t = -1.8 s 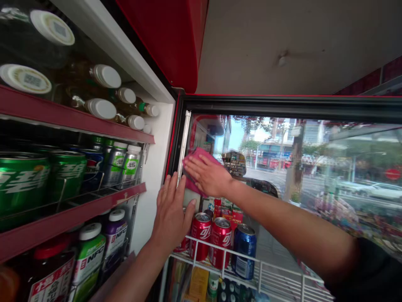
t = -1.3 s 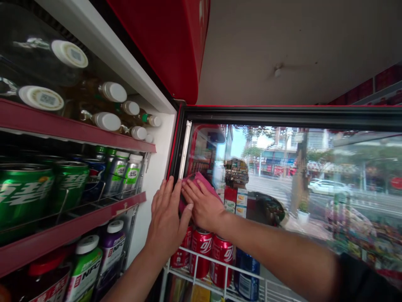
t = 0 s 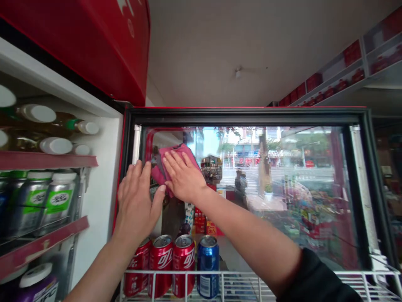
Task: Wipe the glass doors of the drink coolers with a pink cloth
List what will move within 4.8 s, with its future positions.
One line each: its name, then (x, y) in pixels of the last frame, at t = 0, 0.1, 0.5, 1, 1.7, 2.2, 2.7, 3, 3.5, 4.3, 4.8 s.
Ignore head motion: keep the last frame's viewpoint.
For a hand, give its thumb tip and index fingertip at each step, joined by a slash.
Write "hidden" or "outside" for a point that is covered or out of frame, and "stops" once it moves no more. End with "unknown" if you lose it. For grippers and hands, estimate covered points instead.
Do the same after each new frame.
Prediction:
pink cloth: (175, 166) (188, 162) (229, 161) (282, 156) (294, 168) (299, 143) (290, 186) (332, 186) (329, 206) (316, 212) (233, 206)
left hand: (162, 187)/(149, 164) (168, 186)/(154, 163) (191, 194)/(183, 168) (207, 201)/(197, 175) (251, 204)/(244, 177) (276, 204)/(270, 177) (289, 217)/(276, 188) (293, 220)/(282, 191) (293, 232)/(283, 200) (262, 258)/(252, 223) (241, 272)/(230, 234)
right hand: (164, 182)/(162, 159) (179, 174)/(179, 151) (215, 172)/(220, 151) (266, 162)/(280, 144) (278, 177)/(288, 155) (291, 152)/(296, 131) (286, 202)/(283, 178) (313, 194)/(325, 172) (325, 225)/(317, 198) (307, 233)/(299, 207) (230, 229)/(214, 210)

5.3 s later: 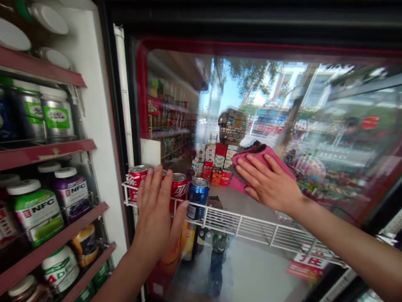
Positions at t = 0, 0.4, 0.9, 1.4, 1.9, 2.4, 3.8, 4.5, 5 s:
pink cloth: (260, 169) (198, 148) (157, 148) (219, 159) (154, 145) (225, 151) (290, 172) (354, 179) (384, 123)
left hand: (182, 202)/(171, 172) (163, 207)/(150, 179) (146, 203)/(130, 176) (151, 202)/(137, 174) (140, 205)/(123, 177) (169, 205)/(157, 176) (253, 206)/(250, 170) (316, 217)/(318, 179) (320, 210)/(327, 172)
right hand: (245, 185)/(236, 167) (188, 169)/(172, 155) (155, 165)/(141, 164) (214, 178)/(195, 166) (148, 163)/(134, 156) (218, 172)/(203, 153) (273, 189)/(266, 167) (322, 189)/(335, 163) (355, 127)/(395, 94)

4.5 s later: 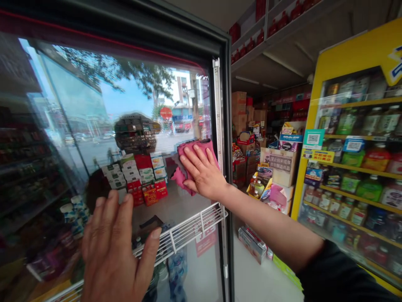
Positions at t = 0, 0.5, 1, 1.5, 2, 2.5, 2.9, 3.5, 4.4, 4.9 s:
pink cloth: (196, 164) (189, 118) (192, 129) (200, 163) (124, 170) (190, 130) (86, 148) (177, 123) (147, 105) outside
left hand: (155, 230)/(129, 195) (153, 222)/(127, 187) (163, 223)/(140, 190) unknown
right hand: (183, 182)/(179, 158) (176, 124)/(183, 95) (180, 138)/(184, 110) (187, 176)/(188, 150) (108, 199)/(86, 171) (174, 142)/(178, 114) (63, 180)/(31, 138) (159, 125)/(178, 97) (124, 107)/(154, 81) outside

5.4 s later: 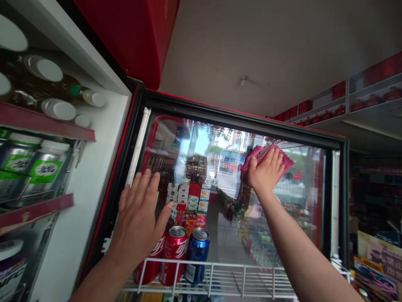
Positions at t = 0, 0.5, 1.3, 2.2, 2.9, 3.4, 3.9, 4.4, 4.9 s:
pink cloth: (266, 159) (197, 140) (190, 178) (157, 196) (211, 201) (206, 201) (205, 200) (287, 218) (249, 214)
left hand: (168, 202)/(158, 175) (148, 205)/(137, 176) (155, 216)/(144, 186) (120, 277)/(108, 237) (145, 272)/(136, 235) (153, 279)/(145, 236) (201, 269)/(189, 228) (247, 265)/(237, 227) (252, 269)/(244, 232)
right hand: (255, 158)/(274, 149) (181, 142)/(194, 123) (175, 190)/(178, 165) (153, 220)/(131, 212) (202, 224)/(184, 210) (198, 226)/(182, 211) (203, 223)/(188, 208) (279, 238)/(273, 219) (245, 235)/(233, 215)

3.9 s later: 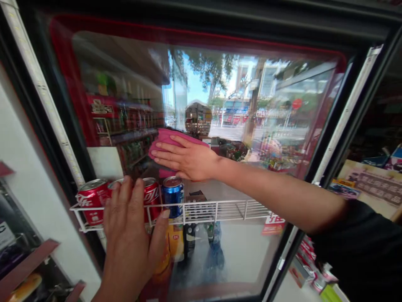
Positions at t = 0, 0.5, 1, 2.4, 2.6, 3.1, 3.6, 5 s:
pink cloth: (176, 149) (270, 157) (229, 157) (304, 132) (309, 101) (310, 105) (295, 143) (291, 116)
left hand: (164, 212)/(140, 180) (217, 202)/(204, 172) (221, 205)/(210, 176) (291, 188)/(296, 160) (299, 178)/(309, 149) (299, 178)/(303, 151) (296, 186)/(302, 160) (230, 180)/(228, 153)
right hand: (176, 172)/(154, 160) (259, 176)/(253, 159) (223, 177)/(208, 160) (280, 141)/(305, 112) (290, 109)/(310, 77) (294, 112)/(309, 82) (279, 153)/(288, 128) (273, 124)/(287, 95)

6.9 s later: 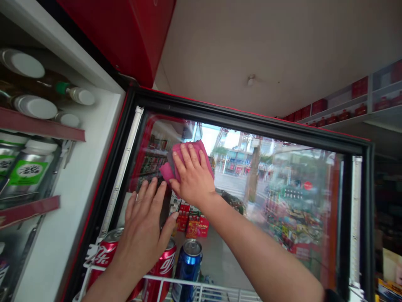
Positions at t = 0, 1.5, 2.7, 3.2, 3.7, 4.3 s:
pink cloth: (187, 164) (151, 165) (148, 201) (184, 199) (216, 204) (263, 213)
left hand: (172, 213)/(165, 184) (101, 232)/(85, 198) (128, 260)/(121, 222) (180, 260)/(174, 223) (224, 262)/(218, 225) (273, 267)/(268, 231)
right hand: (170, 180)/(174, 152) (129, 175)/(139, 150) (137, 226)/(123, 202) (175, 223)/(163, 199) (212, 228)/(201, 203) (256, 237)/(249, 208)

